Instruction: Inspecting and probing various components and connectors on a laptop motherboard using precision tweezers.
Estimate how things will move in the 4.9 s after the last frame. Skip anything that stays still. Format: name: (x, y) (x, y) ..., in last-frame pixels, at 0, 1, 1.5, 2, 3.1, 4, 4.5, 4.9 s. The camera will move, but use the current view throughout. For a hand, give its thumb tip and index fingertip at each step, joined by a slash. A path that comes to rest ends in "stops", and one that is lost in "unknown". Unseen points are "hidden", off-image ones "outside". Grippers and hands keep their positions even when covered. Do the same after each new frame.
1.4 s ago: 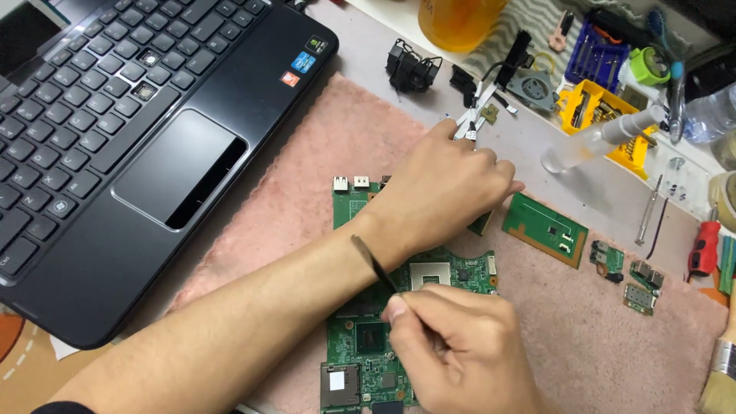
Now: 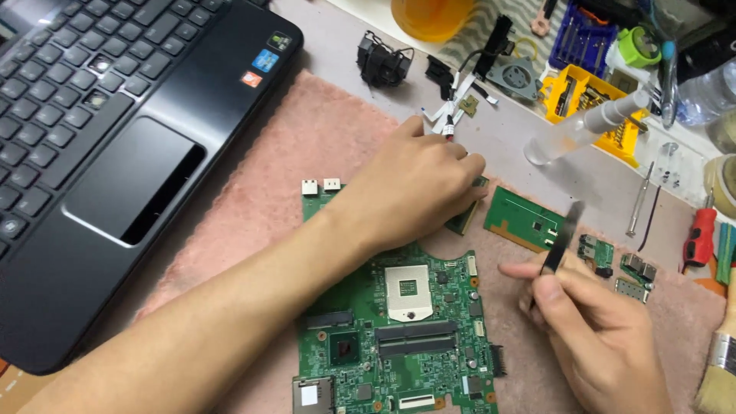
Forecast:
metal precision tweezers: (553, 260) (534, 300) (531, 305) (527, 310) (530, 308) (527, 308) (524, 306) (521, 305)
right hand: (543, 278)/(508, 269) (480, 299)/(495, 296) (477, 307)/(495, 294) (475, 304)/(490, 303) (473, 302)/(493, 303) (474, 311)/(488, 294) (470, 310)/(493, 293) (467, 310)/(494, 294)

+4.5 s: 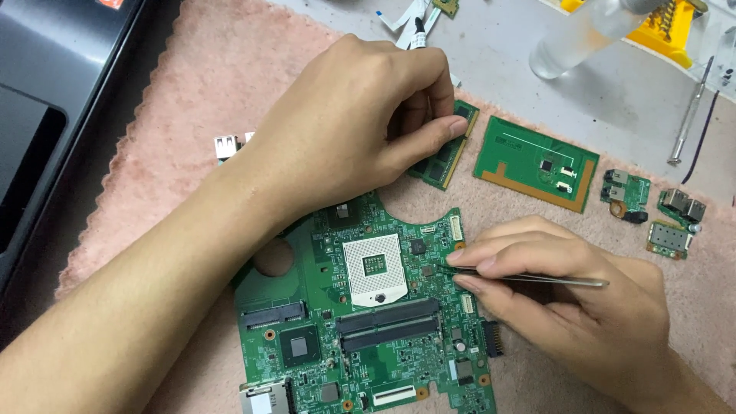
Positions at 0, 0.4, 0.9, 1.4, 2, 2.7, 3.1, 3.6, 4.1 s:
right hand: (456, 284)/(483, 264) (452, 284)/(485, 266) (454, 280)/(488, 280) (455, 285)/(495, 272) (458, 284)/(513, 262) (463, 287)/(517, 256) (454, 288)/(506, 258) (462, 283)/(515, 247) (455, 278)/(508, 254)

